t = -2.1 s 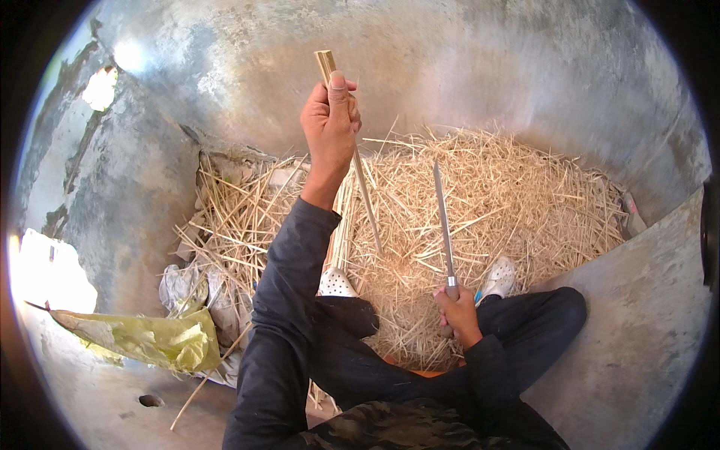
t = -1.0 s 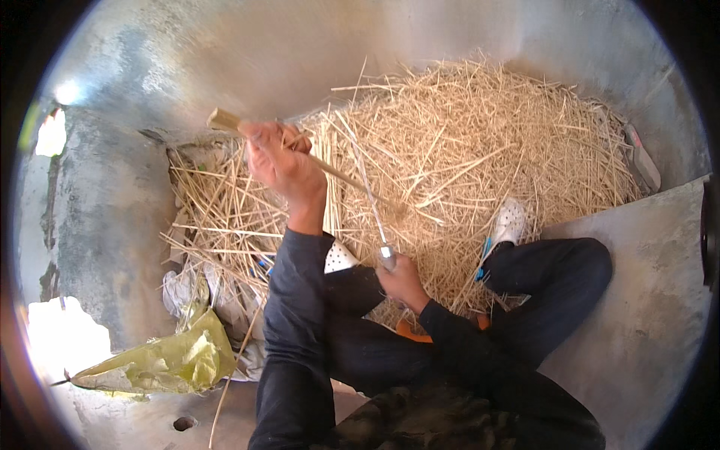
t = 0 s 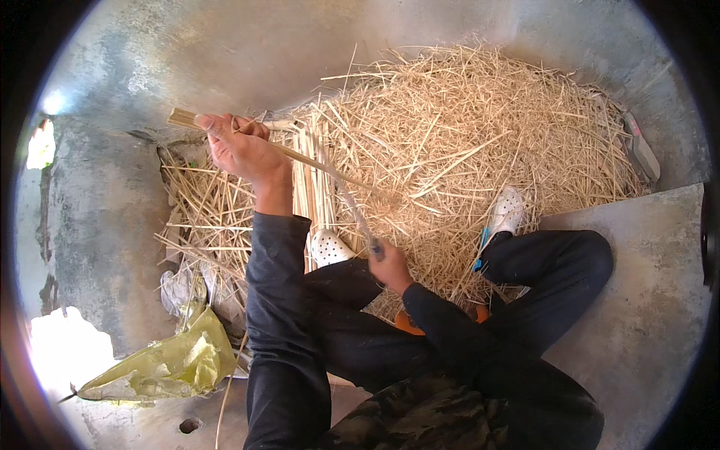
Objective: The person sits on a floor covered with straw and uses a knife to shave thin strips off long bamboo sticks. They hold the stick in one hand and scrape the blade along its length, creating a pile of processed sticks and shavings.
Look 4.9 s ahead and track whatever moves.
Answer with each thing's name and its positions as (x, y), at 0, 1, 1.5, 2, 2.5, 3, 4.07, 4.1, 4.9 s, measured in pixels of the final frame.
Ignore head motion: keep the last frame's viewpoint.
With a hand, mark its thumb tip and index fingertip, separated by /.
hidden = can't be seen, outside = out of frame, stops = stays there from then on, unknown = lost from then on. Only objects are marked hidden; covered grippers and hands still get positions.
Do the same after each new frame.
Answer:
long bamboo stick: (290, 154) (301, 144) (295, 156) (294, 149) (294, 151) (296, 149) (297, 145) (302, 142) (291, 153)
long steel knife: (352, 209) (379, 211) (376, 216) (378, 218) (377, 215) (388, 214) (376, 207) (363, 215) (417, 243)
left hand: (205, 115)/(239, 121) (203, 113)/(238, 109) (198, 126)/(230, 123) (207, 116)/(240, 112) (207, 125)/(232, 119) (212, 115)/(237, 111) (218, 102)/(238, 103) (219, 102)/(240, 104) (203, 125)/(233, 126)
right hand: (382, 255)/(387, 248) (377, 256)/(379, 252) (380, 256)/(382, 249) (387, 265)/(391, 263) (383, 258)/(383, 252) (390, 254)/(393, 249) (387, 255)/(389, 240) (381, 256)/(383, 240) (418, 275)/(424, 277)

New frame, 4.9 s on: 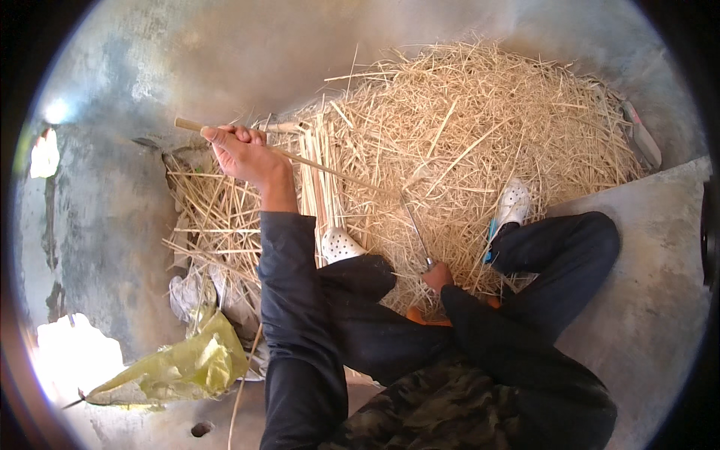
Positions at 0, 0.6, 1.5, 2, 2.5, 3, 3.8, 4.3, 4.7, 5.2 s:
long bamboo stick: (290, 156) (284, 161) (285, 161) (276, 163) (275, 152) (272, 163) (276, 156) (272, 158) (280, 149) (283, 151)
long steel knife: (420, 238) (373, 217) (391, 222) (381, 223) (406, 217) (356, 211) (353, 216) (378, 224) (345, 201) (372, 214)
left hand: (202, 134)/(231, 134) (193, 144)/(224, 139) (196, 152)/(236, 138) (184, 152)/(219, 140) (184, 149)/(221, 135) (177, 158)/(211, 143) (190, 147)/(228, 135) (188, 154)/(224, 140) (196, 139)/(233, 128) (203, 134)/(240, 124)
right hand: (424, 271)/(429, 272) (403, 269)/(408, 262) (401, 277)/(402, 270) (379, 258)/(381, 257) (405, 254)/(408, 253) (369, 252)/(371, 252) (371, 254)/(372, 247) (386, 254)/(389, 251) (377, 254)/(380, 243) (398, 261)/(404, 259)

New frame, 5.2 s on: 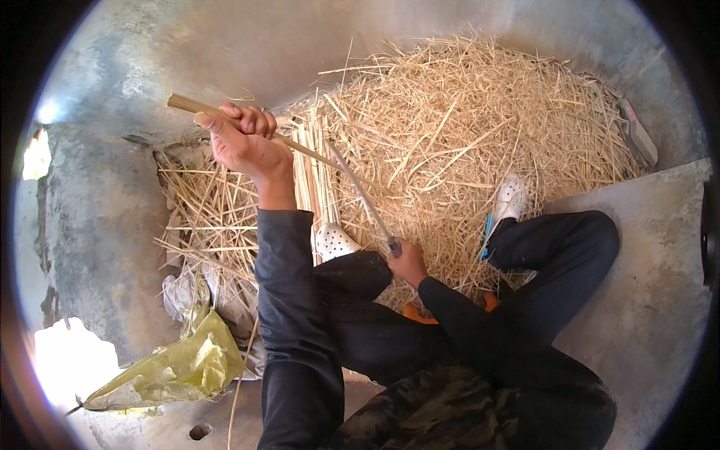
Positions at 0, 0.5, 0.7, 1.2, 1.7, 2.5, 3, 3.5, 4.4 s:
long bamboo stick: (285, 141) (270, 151) (285, 150) (290, 134) (287, 136) (223, 220) (261, 208) (245, 229) (274, 191)
long steel knife: (371, 208) (410, 208) (361, 205) (379, 198) (384, 212) (392, 217) (365, 214) (411, 225) (469, 135)
left hand: (199, 121)/(239, 111) (170, 135)/(205, 130) (195, 127)/(224, 128) (206, 113)/(234, 114) (197, 109)/(224, 111) (67, 286)/(88, 248) (157, 228)/(186, 208) (85, 333)/(93, 303) (133, 264)/(146, 245)
right hand: (397, 256)/(404, 255) (417, 262)/(420, 264) (373, 258)/(372, 254) (383, 245)/(386, 247) (387, 251)/(393, 257) (414, 256)/(417, 254) (396, 266)/(398, 257) (425, 263)/(427, 263) (480, 244)/(476, 239)

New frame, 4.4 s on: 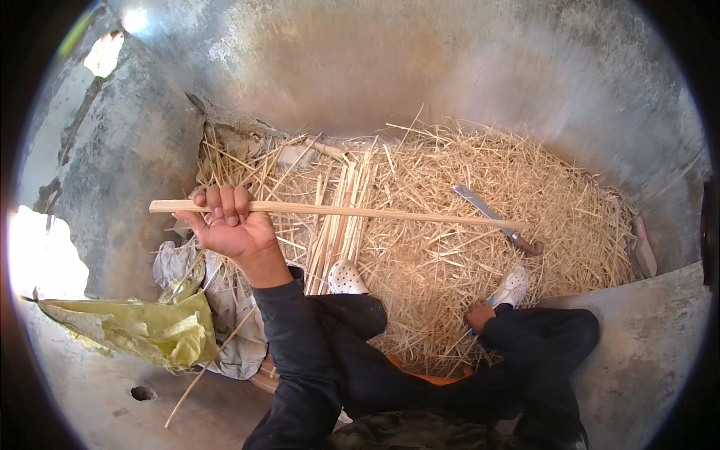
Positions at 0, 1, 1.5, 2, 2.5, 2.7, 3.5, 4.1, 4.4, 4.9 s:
long bamboo stick: (338, 211) (350, 219) (316, 261) (362, 247) (396, 171) (416, 126) (520, 245) (490, 245) (491, 263) (460, 283)
blue utility knife: (486, 307) (520, 297) (637, 272) (475, 254) (485, 269) (499, 245) (573, 237) (588, 305) (582, 323) (509, 319)
left hand: (175, 213)/(200, 202) (149, 218)/(173, 202) (109, 240)/(144, 214) (181, 220)/(240, 221) (100, 126)/(115, 115) (266, 186)/(206, 154) (429, 346)/(450, 345) (413, 352)/(435, 350) (415, 345)/(450, 344) (393, 348)/(445, 344)
right hand: (472, 320)/(470, 315) (518, 300)/(519, 289) (649, 286)/(656, 268) (475, 284)/(478, 273) (475, 295)/(489, 283) (475, 271)/(500, 253) (621, 194)/(594, 202) (594, 320)/(602, 315) (580, 354)/(588, 346) (515, 372)/(506, 351)

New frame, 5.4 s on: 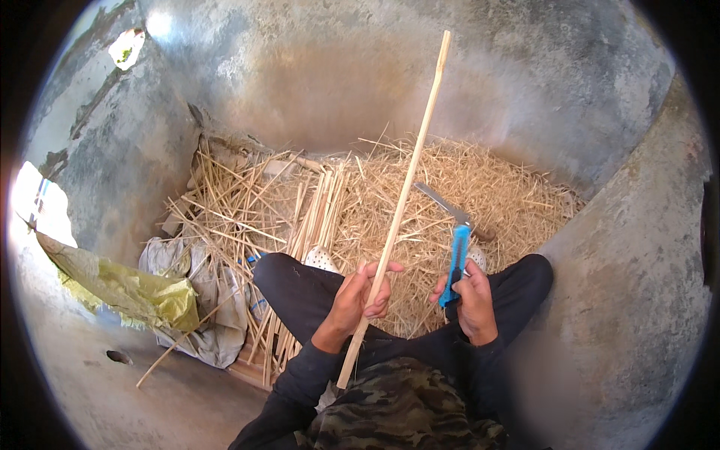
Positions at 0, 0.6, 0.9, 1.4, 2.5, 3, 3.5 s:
long bamboo stick: (401, 209) (416, 234) (414, 206) (414, 214) (413, 217) (414, 206) (394, 200)
blue utility knife: (457, 262) (444, 204) (441, 174) (413, 276) (413, 269) (413, 261) (405, 237)
left hand: (359, 261)/(399, 266) (383, 278)/(416, 282) (386, 295)/(399, 294) (395, 292)/(403, 283) (390, 302)/(401, 295) (387, 311)/(394, 303) (377, 301)/(383, 294)
right hand: (455, 280)/(448, 264) (421, 201)/(428, 213) (427, 184)/(431, 197) (399, 288)/(426, 276) (404, 270)/(434, 263) (399, 278)/(435, 263) (392, 250)/(427, 234)

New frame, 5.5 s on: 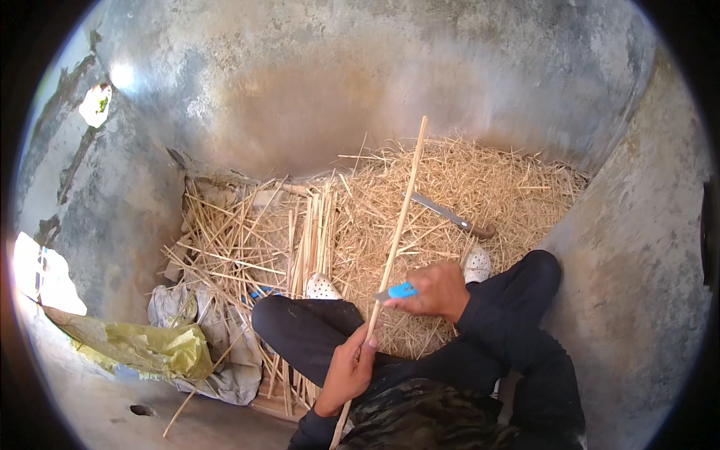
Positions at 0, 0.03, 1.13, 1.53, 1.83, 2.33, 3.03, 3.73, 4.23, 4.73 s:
long bamboo stick: (385, 281) (386, 281) (407, 288) (390, 270) (399, 274) (403, 283) (428, 291) (405, 291) stops
blue utility knife: (402, 291) (407, 278) (451, 184) (436, 230) (416, 283) (431, 246) (497, 153) (436, 234) (426, 270) (439, 225)
left hand: (378, 337)/(382, 324) (380, 339)/(383, 326) (398, 354)/(404, 340) (378, 329)/(392, 318) (387, 336)/(398, 320) (390, 350)/(399, 333) (397, 367)/(408, 353) (388, 364)/(393, 343) (383, 366)/(394, 348) (384, 376)/(394, 362)
right hand: (393, 293)/(428, 278) (396, 287)/(432, 272) (452, 178)/(475, 177) (457, 204)/(465, 221) (401, 291)/(436, 277) (411, 270)/(446, 257) (477, 150)/(496, 172) (415, 255)/(451, 247) (411, 280)/(443, 263) (428, 230)/(459, 226)

